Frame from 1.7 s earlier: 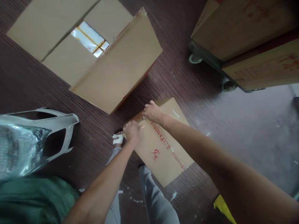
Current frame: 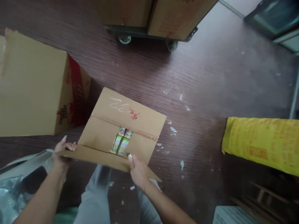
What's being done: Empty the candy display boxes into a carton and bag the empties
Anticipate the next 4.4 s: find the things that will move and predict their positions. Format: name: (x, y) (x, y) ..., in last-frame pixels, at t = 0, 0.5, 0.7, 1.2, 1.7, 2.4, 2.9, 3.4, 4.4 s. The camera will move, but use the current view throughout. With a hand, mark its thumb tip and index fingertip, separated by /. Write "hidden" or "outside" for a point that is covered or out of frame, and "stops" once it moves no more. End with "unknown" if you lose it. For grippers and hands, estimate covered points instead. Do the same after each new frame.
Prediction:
cardboard carton of green candy packs: (122, 134) (129, 128) (127, 127) (137, 127) (132, 131) (125, 146) (128, 138) (125, 146) (126, 143)
small white box cutter: (130, 159) (156, 151) (160, 141) (166, 145) (150, 153) (140, 142) (137, 141) (118, 174) outside
left hand: (66, 138)/(68, 152) (115, 131)/(107, 135) unknown
right hand: (130, 159)/(128, 163) (156, 137)/(155, 136) (155, 140)/(156, 139) (161, 143)/(160, 142) (150, 156)/(148, 157) (143, 144)/(139, 145) (141, 141)/(140, 143) (114, 168)/(113, 163) (127, 149)/(130, 146)

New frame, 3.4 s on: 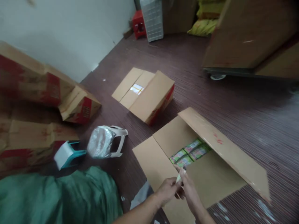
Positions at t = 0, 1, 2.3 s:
cardboard carton of green candy packs: (196, 159) (184, 161) (200, 159)
small white box cutter: (179, 177) (99, 139) hidden
left hand: (184, 179)/(183, 188) (112, 134)/(109, 134) (179, 134)/(187, 128)
right hand: (181, 169)/(174, 166) (186, 166)/(188, 167) (259, 171)/(279, 167)

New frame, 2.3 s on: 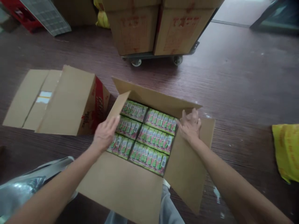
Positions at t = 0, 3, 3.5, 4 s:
cardboard carton of green candy packs: (143, 140) (146, 139) (150, 148) (148, 147)
left hand: (112, 129)/(118, 119) (97, 145)/(96, 157) (99, 167)/(82, 169) (108, 158)/(105, 163)
right hand: (176, 122)/(183, 113) (174, 115)/(177, 110) (172, 116)/(173, 110) (173, 115)/(174, 110)

